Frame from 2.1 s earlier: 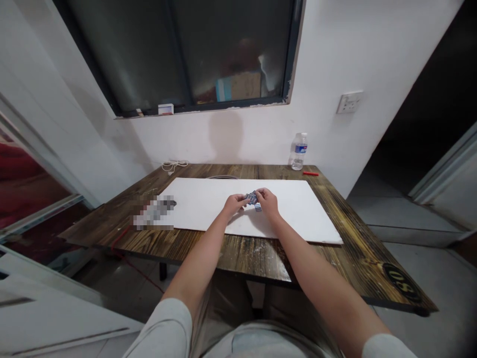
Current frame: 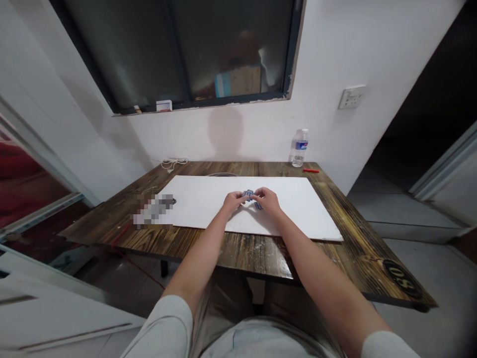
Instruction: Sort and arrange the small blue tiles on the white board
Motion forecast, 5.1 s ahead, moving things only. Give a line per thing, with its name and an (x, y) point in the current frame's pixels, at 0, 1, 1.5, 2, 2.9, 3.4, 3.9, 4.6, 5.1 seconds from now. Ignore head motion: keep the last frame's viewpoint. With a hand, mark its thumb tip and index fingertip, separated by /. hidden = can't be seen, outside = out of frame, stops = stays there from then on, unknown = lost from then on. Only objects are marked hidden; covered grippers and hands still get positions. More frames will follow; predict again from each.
small blue tile: hidden (260, 191) (261, 202) (262, 201) hidden hidden hidden hidden hidden
right hand: (251, 195)/(255, 196) (261, 189)/(261, 190) (261, 199)/(263, 202) (262, 200)/(265, 205) (251, 195)/(254, 193) (255, 192)/(256, 193) (265, 193)/(262, 191) (264, 196)/(267, 197) (252, 195)/(254, 196)

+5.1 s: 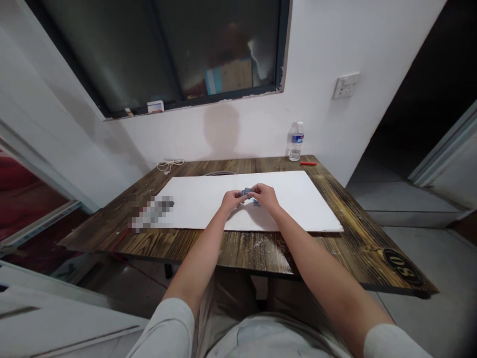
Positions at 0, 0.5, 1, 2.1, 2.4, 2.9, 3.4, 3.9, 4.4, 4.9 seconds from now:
right hand: (249, 193)/(251, 193) (250, 192)/(247, 187) (249, 189)/(248, 192) (265, 196)/(267, 196) (263, 195)/(268, 194) (265, 198)/(265, 195) (268, 186)/(265, 184) (252, 194)/(251, 195) stops

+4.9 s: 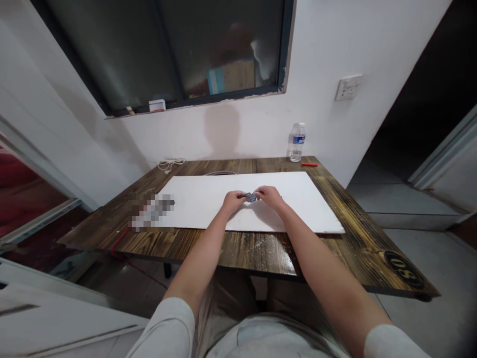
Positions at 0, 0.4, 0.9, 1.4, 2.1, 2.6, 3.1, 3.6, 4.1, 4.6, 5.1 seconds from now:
bunch of small blue tiles: (251, 198) (249, 195) (249, 195) (247, 196) (247, 193) (248, 192) (247, 190) (241, 187) (239, 186) (247, 190) (247, 190)
small pile of blue tiles: hidden hidden hidden hidden hidden hidden hidden (255, 185) (247, 199) stops
left hand: (251, 198)/(250, 197) (250, 196)/(249, 194) (249, 197)/(249, 196) (249, 198)/(248, 197) (248, 195)/(247, 193) (248, 193)/(247, 193) (248, 192)/(247, 194) (243, 189)/(242, 191) (240, 187)/(238, 190) (248, 193)/(246, 194) (249, 194)/(247, 194)
right hand: (255, 193)/(253, 196) (252, 192)/(253, 196) (253, 191)/(253, 193) (252, 194)/(252, 193) (250, 191)/(248, 191) (252, 188)/(251, 191) (253, 187)/(252, 189) (257, 181)/(259, 184) (247, 196)/(249, 198) (248, 191)/(252, 188) (251, 189)/(253, 189)

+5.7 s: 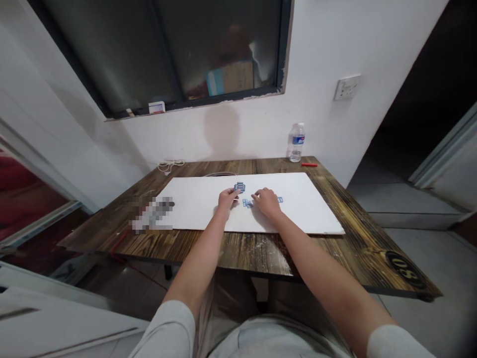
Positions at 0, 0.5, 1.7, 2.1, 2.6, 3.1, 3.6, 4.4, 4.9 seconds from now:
right hand: (253, 195)/(254, 198) (250, 192)/(250, 188) (255, 188)/(253, 190) (252, 191)/(252, 191) (251, 191)/(252, 190) (251, 190)/(253, 192) (255, 187)/(256, 188) (250, 191)/(252, 191) (251, 191)/(248, 188)

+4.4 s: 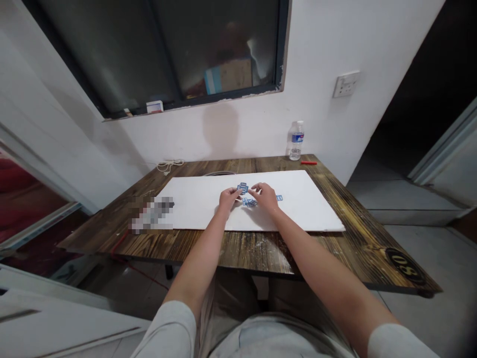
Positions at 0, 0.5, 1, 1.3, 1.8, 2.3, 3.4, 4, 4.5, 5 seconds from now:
right hand: (250, 190)/(252, 190) (251, 190)/(248, 187) (254, 189)/(251, 187) (244, 204)/(242, 197) (254, 202)/(249, 204) (250, 187)/(248, 188) (247, 194)/(244, 191) stops

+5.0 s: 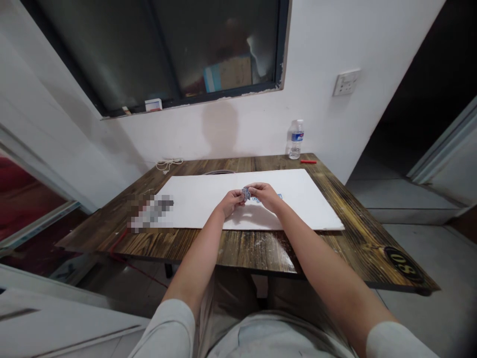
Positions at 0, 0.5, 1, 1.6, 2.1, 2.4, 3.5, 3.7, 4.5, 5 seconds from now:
bunch of small blue tiles: (246, 193) (248, 191) (239, 186) (233, 184) (234, 184) (243, 188) (230, 183) (231, 183) (247, 191) (245, 189)
small blue tile: hidden hidden (255, 184) (238, 210) stops
small blue tile: hidden hidden hidden hidden hidden hidden (242, 199) (241, 207) stops
left hand: (246, 195)/(246, 199) (248, 192)/(247, 196) (241, 186)/(239, 191) (234, 184)/(233, 189) (234, 184)/(234, 189) (244, 188)/(242, 192) (231, 185)/(231, 187) (232, 185)/(232, 187) (249, 193)/(247, 194) (245, 190)/(243, 193)
right hand: (248, 190)/(246, 189) (250, 186)/(251, 189) (257, 178)/(259, 184) (244, 202)/(240, 200) (273, 192)/(267, 192) (250, 189)/(251, 185) (243, 198)/(244, 196) (239, 204)/(244, 206) (251, 185)/(253, 190) (252, 183)/(253, 188)

